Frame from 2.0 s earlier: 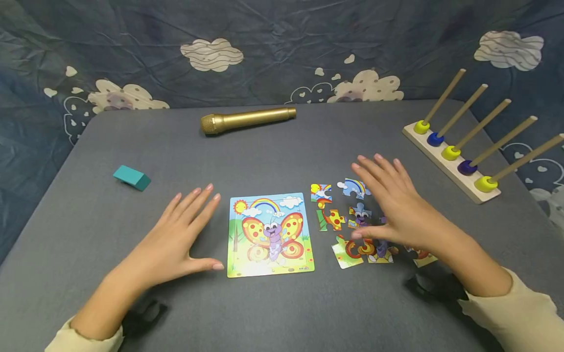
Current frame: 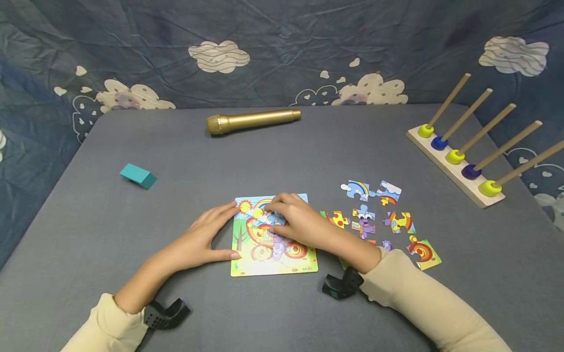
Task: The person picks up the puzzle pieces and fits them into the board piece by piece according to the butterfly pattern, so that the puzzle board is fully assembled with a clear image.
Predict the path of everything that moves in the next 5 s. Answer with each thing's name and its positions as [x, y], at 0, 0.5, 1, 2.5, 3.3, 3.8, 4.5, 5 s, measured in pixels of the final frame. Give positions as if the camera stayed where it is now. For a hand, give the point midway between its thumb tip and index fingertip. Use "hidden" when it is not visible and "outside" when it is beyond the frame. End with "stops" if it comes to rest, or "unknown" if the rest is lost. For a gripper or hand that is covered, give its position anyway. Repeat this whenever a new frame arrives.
sun corner puzzle piece: [263, 212] [251, 211] stops
rainbow puzzle piece: [358, 190] [358, 190] [358, 190] [349, 185] [271, 208] stops
left hand: [249, 229] [252, 233] [251, 232] [251, 232] [253, 234] [261, 230] stops
right hand: [274, 219] [263, 214] [267, 210] [358, 189] [282, 215] [279, 210] [279, 213] [338, 186]

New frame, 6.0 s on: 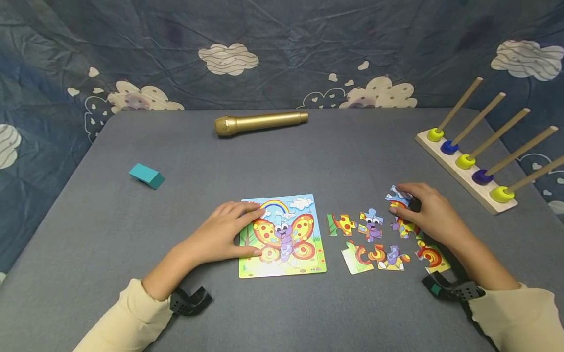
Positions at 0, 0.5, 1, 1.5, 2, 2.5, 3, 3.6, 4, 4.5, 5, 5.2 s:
cloud corner puzzle piece: [398, 198] [364, 195] [303, 211] [299, 212] stops
tree and spotted wing puzzle piece: [341, 225] [341, 225] [341, 225] [341, 225] [341, 225] [341, 225] [339, 222] [289, 233] [260, 234] stops
left hand: [272, 231] [275, 225] [279, 224] [297, 233] [295, 230] [254, 225] [255, 233] [255, 234] [255, 234] [257, 238] [257, 245] [258, 245]
right hand: [400, 198] [366, 199] [310, 217] [304, 215] [307, 212] [346, 215] [347, 224] [299, 234] [274, 236] [268, 234] [268, 236] [275, 230]

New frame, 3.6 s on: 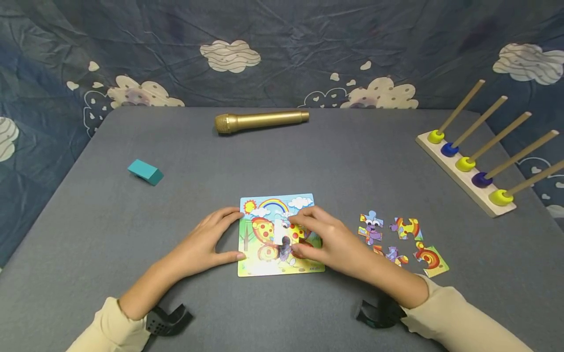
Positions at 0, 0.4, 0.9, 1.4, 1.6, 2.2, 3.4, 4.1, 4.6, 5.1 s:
tree and spotted wing puzzle piece: [289, 233] [260, 233] stops
butterfly face puzzle piece: [371, 226] [371, 226] [371, 226] [371, 226] [371, 226] [371, 226] [332, 226] [280, 232] stops
left hand: [254, 232] [254, 233] [256, 237] [257, 244] [257, 244] [257, 244] [259, 244] [263, 244] [275, 247] [276, 256]
right hand: [298, 233] [273, 235] [268, 233] [267, 235] [275, 229] [354, 213] [336, 226] [283, 233] [284, 231] [289, 229]

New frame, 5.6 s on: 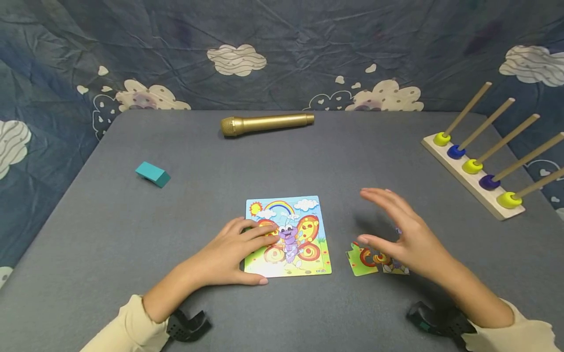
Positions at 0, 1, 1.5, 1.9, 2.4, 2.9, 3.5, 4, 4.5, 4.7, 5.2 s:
yellow wing puzzle piece with purple tab: [413, 231] [412, 232] [374, 230] [315, 235] [306, 232] stops
grass and wing corner puzzle piece: [362, 260] [362, 260] [362, 260] [362, 260] [362, 260] [362, 260] [362, 260] [363, 261] [338, 255] [316, 256] [270, 254]
right hand: [366, 217] [409, 232] [372, 228] [319, 235] [304, 233] [304, 237] [352, 247] [363, 258] [340, 253] [317, 252] [276, 251]

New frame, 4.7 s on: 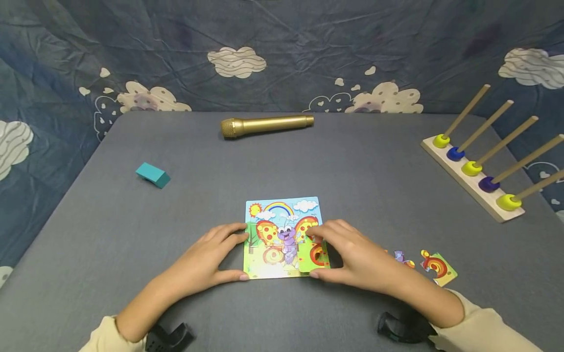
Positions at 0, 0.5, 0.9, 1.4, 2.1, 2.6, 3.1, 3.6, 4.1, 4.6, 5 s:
grass and wing corner puzzle piece: [314, 255] [269, 254] [262, 258] stops
purple butterfly body puzzle piece: [400, 257] [400, 257] [400, 257] [400, 257] [400, 257] [400, 257] [386, 259] [322, 253] [287, 258] stops
left hand: [258, 254] [260, 253] [263, 264] [262, 267] [262, 268] [262, 268] [262, 268] [265, 264] [271, 260] [277, 265] [276, 268]
right hand: [316, 253] [275, 252] [272, 254] [272, 255] [345, 241] [391, 258] [386, 259] [325, 251] [292, 260] [287, 260] [289, 255]

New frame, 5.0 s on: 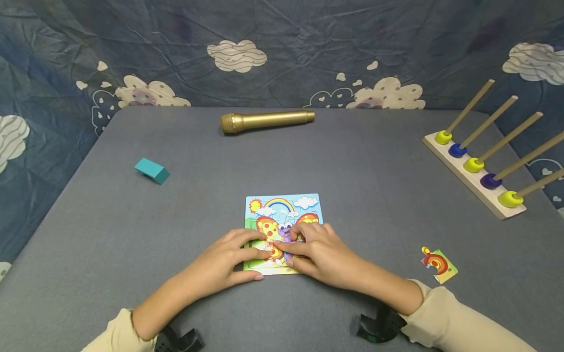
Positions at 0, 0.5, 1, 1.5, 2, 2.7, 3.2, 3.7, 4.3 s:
red swirl wing corner puzzle piece: [440, 265] [440, 265] [440, 265] [440, 265] [439, 264] [408, 252] [321, 251] [308, 251] [311, 253]
left hand: [277, 265] [277, 266] [276, 265] [277, 267] [277, 266] [278, 266] [282, 269] [306, 278] [239, 221]
right hand: [289, 252] [290, 252] [351, 234] [432, 248] [441, 263] [409, 252] [327, 248] [314, 252] [396, 215]

